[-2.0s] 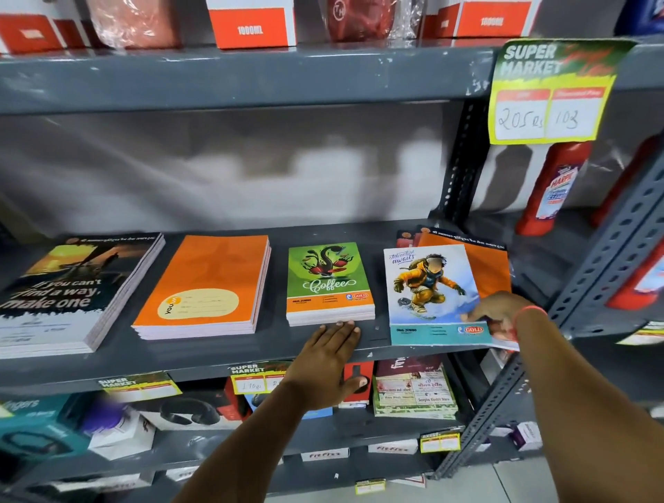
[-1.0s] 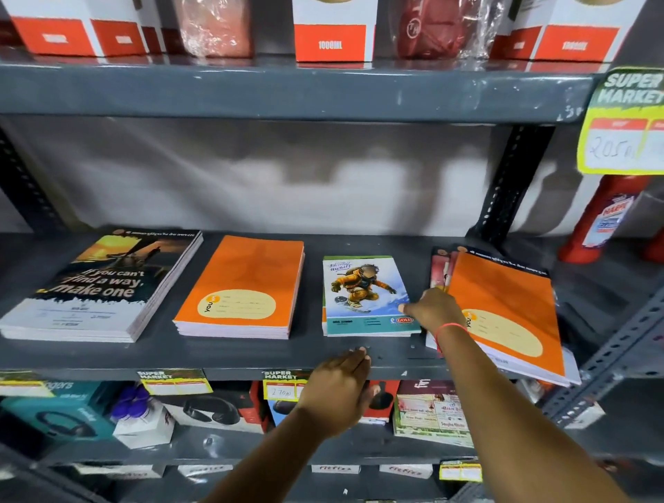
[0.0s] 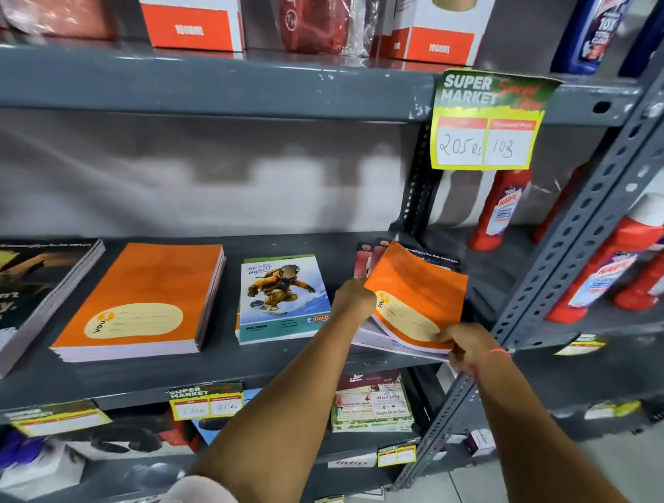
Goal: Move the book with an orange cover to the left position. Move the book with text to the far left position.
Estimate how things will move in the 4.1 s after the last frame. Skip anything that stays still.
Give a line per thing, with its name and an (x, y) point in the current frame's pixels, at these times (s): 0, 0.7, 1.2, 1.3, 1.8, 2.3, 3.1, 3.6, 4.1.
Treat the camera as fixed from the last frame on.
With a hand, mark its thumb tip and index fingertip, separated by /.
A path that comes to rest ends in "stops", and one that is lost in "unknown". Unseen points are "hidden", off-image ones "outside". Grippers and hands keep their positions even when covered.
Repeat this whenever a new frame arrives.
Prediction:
orange notebook: (417, 297) (181, 269) (135, 295) (138, 294) (141, 300) stops
"Present is a gift" notebook: hidden (418, 298) (418, 298) (418, 298) (418, 298) (417, 300) (371, 241) (66, 265) (24, 302)
left hand: (365, 295)/(365, 297) (133, 302)/(125, 306) (71, 338)/(66, 344) (68, 340)/(57, 347) (306, 289)/(310, 295) (379, 325)/(369, 318) (303, 266)/(296, 274) outside outside
right hand: (435, 347)/(443, 342) (225, 305)/(228, 295) (160, 331)/(187, 317) (164, 329)/(197, 310) (384, 293)/(386, 293) (459, 350)/(467, 357) (398, 277)/(410, 274) (40, 306)/(43, 302) outside/(9, 342)

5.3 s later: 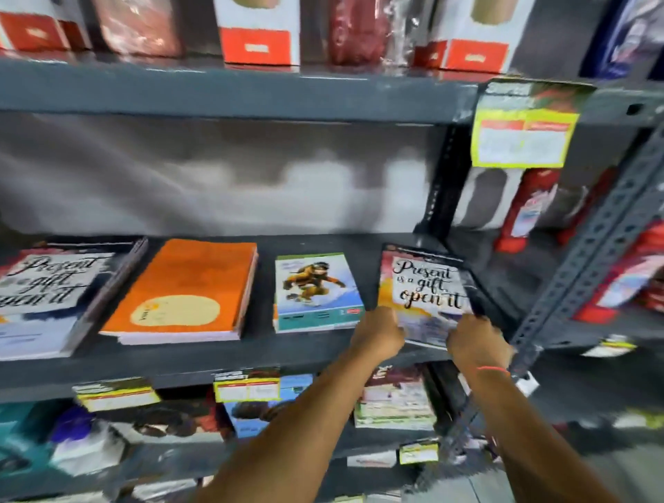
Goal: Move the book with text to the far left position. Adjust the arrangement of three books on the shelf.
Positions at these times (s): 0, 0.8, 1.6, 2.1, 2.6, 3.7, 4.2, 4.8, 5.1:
"Present is a gift" notebook: (425, 294) (449, 294) (138, 258) (2, 292) (15, 294) (17, 296) (22, 293) (28, 289) (29, 286)
left hand: (399, 330)/(396, 336) (409, 304)/(408, 294) (35, 301)/(51, 274) outside outside outside outside outside outside
right hand: (461, 334)/(463, 327) (495, 351)/(495, 351) (200, 298)/(196, 301) (57, 330)/(54, 331) (63, 330)/(102, 313) (52, 354)/(76, 322) (51, 350)/(75, 324) (59, 343)/(82, 325) (61, 340)/(80, 324)

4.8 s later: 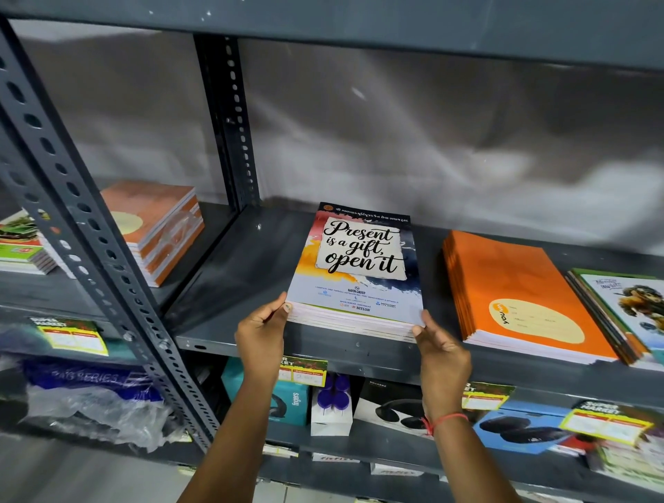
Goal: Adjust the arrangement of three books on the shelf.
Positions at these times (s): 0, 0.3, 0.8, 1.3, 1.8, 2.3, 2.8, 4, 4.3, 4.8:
left hand: (286, 307)/(282, 294) (287, 305)/(284, 293) (285, 306)/(283, 293) (481, 327)/(464, 300) (488, 334)/(474, 310) (488, 336)/(477, 313) (477, 333)/(466, 314) (480, 331)/(467, 316) (481, 331)/(467, 314) outside/(644, 338)
right hand: (413, 329)/(422, 313) (415, 326)/(422, 312) (416, 329)/(421, 313) (586, 362)/(595, 336) (602, 358)/(597, 331) (608, 356)/(600, 336) (599, 358)/(595, 337) (598, 355)/(596, 337) (609, 362)/(604, 342) outside

